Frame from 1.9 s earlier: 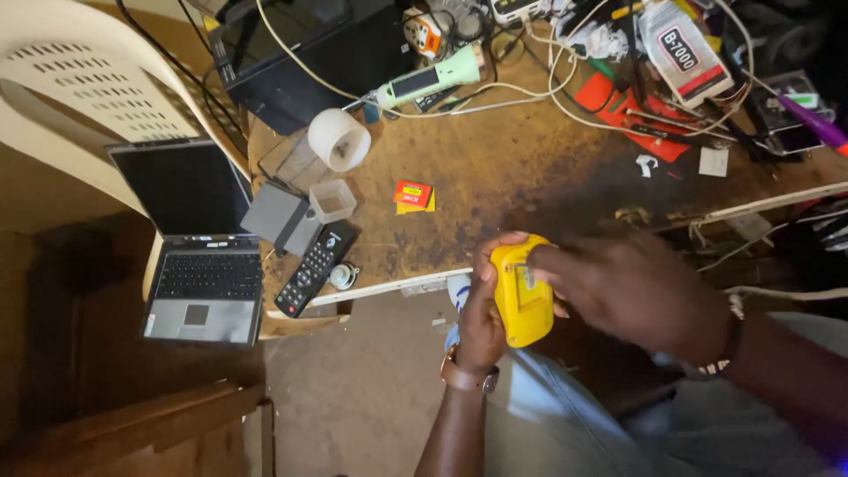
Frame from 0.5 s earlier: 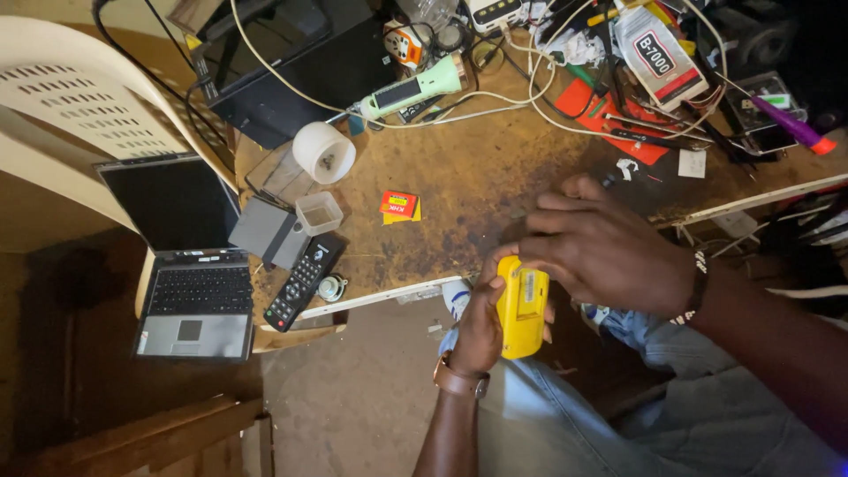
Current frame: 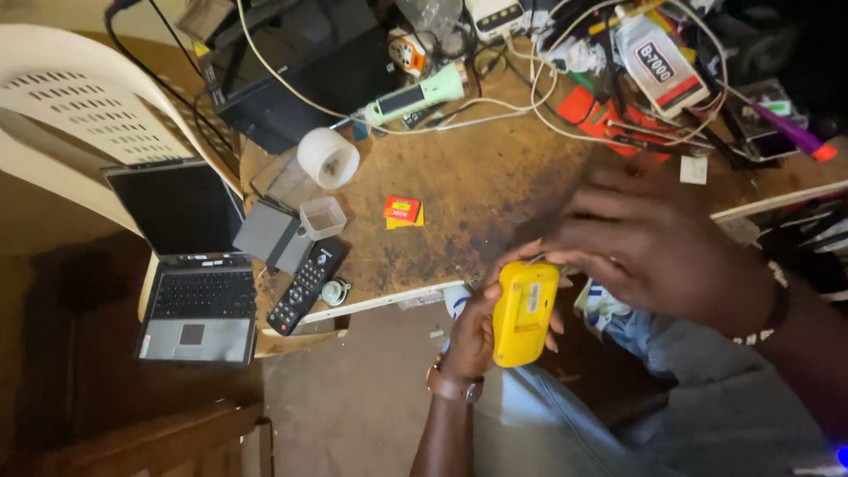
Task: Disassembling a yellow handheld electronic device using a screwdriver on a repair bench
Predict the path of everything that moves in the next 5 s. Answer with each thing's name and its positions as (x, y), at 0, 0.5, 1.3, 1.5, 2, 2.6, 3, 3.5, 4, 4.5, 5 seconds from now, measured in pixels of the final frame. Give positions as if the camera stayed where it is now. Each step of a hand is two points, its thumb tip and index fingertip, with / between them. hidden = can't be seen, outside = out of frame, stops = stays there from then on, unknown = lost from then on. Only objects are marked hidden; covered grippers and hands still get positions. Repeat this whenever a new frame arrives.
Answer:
yellow handheld device: (525, 313) (511, 301) (507, 312) (492, 295) (481, 279) (488, 279) (493, 279) (499, 281) stops
green-handled screwdriver: (563, 260) (564, 255) (566, 248) (560, 257) (519, 267) (511, 257) (521, 254) (512, 251) (510, 249) (496, 242) (502, 247)
left hand: (499, 290)/(536, 245) (485, 275)/(515, 232) (471, 286)/(522, 248) (462, 285)/(485, 219) (445, 263)/(465, 218) (455, 263)/(476, 220) (464, 259)/(488, 222) (470, 255)/(496, 224) (469, 253)/(514, 246) (470, 254)/(491, 234) (471, 254)/(490, 230)
right hand: (554, 261)/(547, 254) (542, 293)/(526, 267) (546, 267)/(555, 242) (566, 292)/(525, 246) (552, 287)/(515, 256) (536, 280)/(517, 263) (529, 259)/(514, 238) (526, 269)/(503, 249) (491, 261)/(477, 245) (495, 251)/(458, 205) (511, 240)/(492, 242)

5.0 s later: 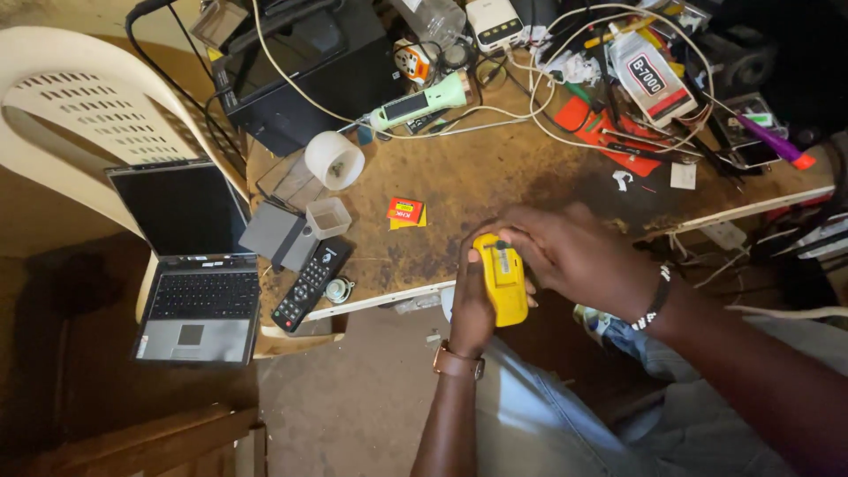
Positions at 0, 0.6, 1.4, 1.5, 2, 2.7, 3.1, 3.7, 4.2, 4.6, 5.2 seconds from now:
green-handled screwdriver: (504, 244) (505, 240) (501, 242) (502, 244) (505, 249) (511, 256) (507, 262) (484, 263) (484, 250) (482, 248) (502, 243)
right hand: (512, 237)/(493, 239) (504, 247)/(478, 226) (505, 233)/(515, 251) (504, 238)/(509, 251) (508, 272)/(485, 259) (506, 274)/(500, 257) (500, 281)/(491, 259) (494, 292)/(489, 278) (495, 258)/(468, 234) (505, 260)/(472, 245) (490, 256)/(481, 241)

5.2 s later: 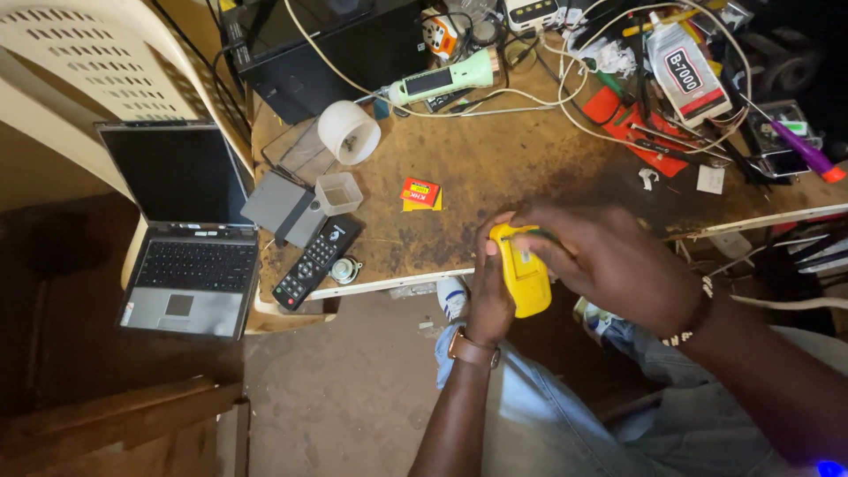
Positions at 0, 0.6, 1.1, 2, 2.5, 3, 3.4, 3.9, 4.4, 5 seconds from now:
yellow handheld device: (521, 270) (523, 269) (524, 268) (546, 299) (548, 302) (546, 298) (489, 268) (487, 263) (484, 261) (480, 255)
green-handled screwdriver: (537, 236) (535, 241) (533, 245) (601, 267) (600, 270) (594, 270) (522, 327) (510, 320) (499, 316) (494, 298)
left hand: (488, 245)/(510, 218) (488, 245)/(510, 220) (493, 241)/(514, 216) (505, 271)/(551, 232) (505, 269)/(556, 237) (501, 268)/(554, 232) (444, 250)/(473, 203) (444, 249)/(468, 202) stops
right hand: (523, 248)/(511, 231) (542, 243)/(515, 233) (517, 261)/(500, 232) (619, 265)/(599, 245) (624, 261)/(615, 246) (615, 264)/(606, 246) (538, 329)/(511, 314) (525, 320)/(509, 312) (527, 333)/(496, 314) (508, 315)/(477, 293)

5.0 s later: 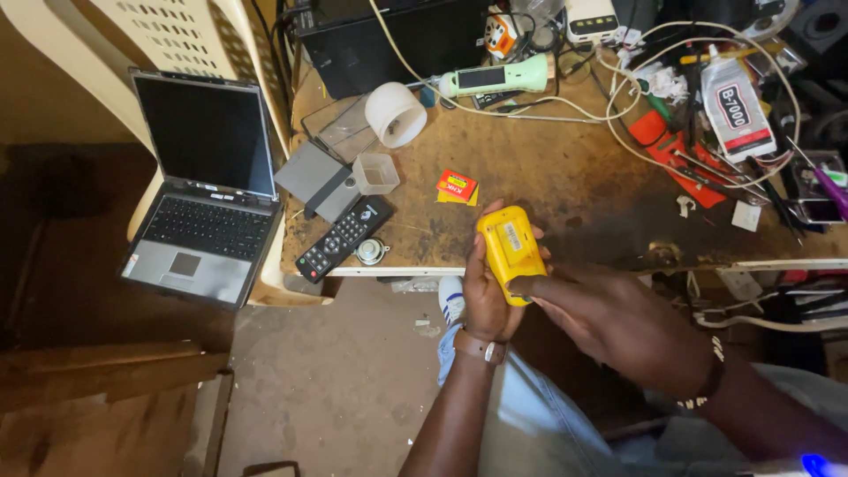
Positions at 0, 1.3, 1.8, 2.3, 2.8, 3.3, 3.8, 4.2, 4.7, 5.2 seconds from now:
green-handled screwdriver: (529, 297) (538, 295) (538, 293) (539, 290) (540, 293) (545, 297) (553, 297) (547, 297) (539, 297) (545, 299)
right hand: (541, 315)/(513, 289) (552, 306)/(538, 285) (561, 313)/(513, 300) (543, 299)/(512, 259) (549, 304)/(538, 295) (533, 322)/(552, 301) (547, 323)/(527, 292) (557, 322)/(537, 299) (543, 312)/(555, 305) (566, 314)/(531, 286)

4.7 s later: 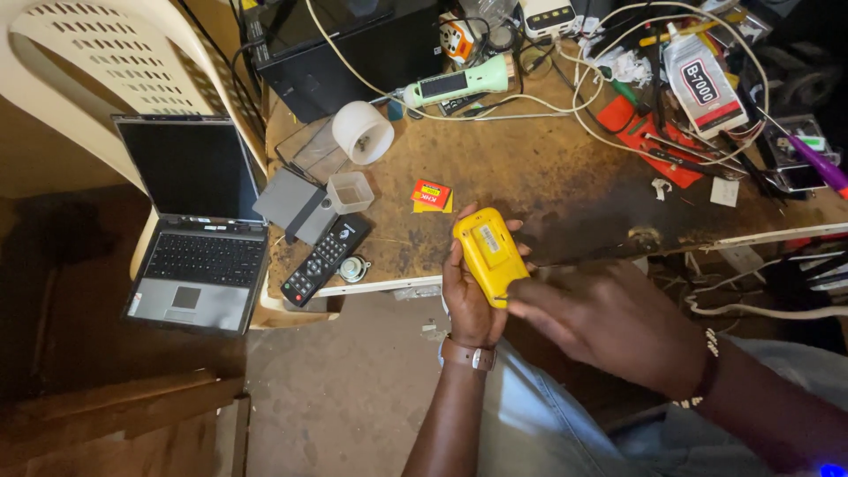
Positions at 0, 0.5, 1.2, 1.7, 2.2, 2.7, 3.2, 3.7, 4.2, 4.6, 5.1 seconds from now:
green-handled screwdriver: (511, 301) (517, 302) hidden hidden hidden (521, 310) (522, 288) (522, 264) (540, 250) (628, 142) (617, 140)
B-7000 glue tube: (702, 85) (702, 85) (702, 85) (702, 85) (702, 85) (702, 85) (702, 85) (702, 85) (702, 85) (702, 85) (673, 86)
right hand: (516, 315)/(529, 307) (540, 315)/(501, 292) (536, 326)/(505, 311) (538, 327)/(504, 307) (529, 331)/(501, 316) (518, 330)/(496, 318) (505, 348)/(510, 316) (543, 280)/(521, 262) (561, 256)/(541, 242) (644, 142)/(660, 120) (626, 152)/(620, 130)

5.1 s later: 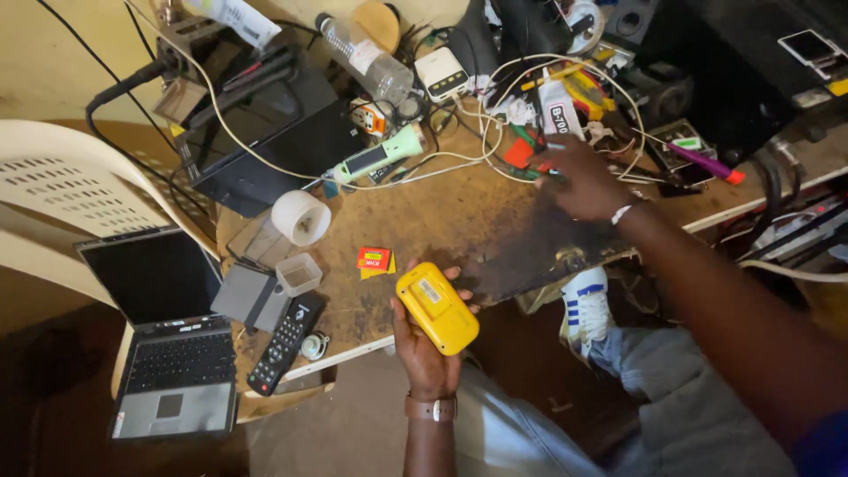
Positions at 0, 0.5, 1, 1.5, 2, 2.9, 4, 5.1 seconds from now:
green-handled screwdriver: (530, 174) (525, 181) (536, 189) (543, 187) (540, 178) (651, 115) (730, 87) (568, 156)
B-7000 glue tube: (560, 121) (539, 131) (539, 138) (539, 137) (542, 135) (533, 145) stops
right hand: (540, 182)/(530, 164) (537, 200)/(513, 172) (540, 205)/(545, 186) (544, 194)/(549, 183) (556, 191)/(546, 174) (648, 123)/(646, 108) (732, 55)/(768, 93) (552, 157)/(555, 167)

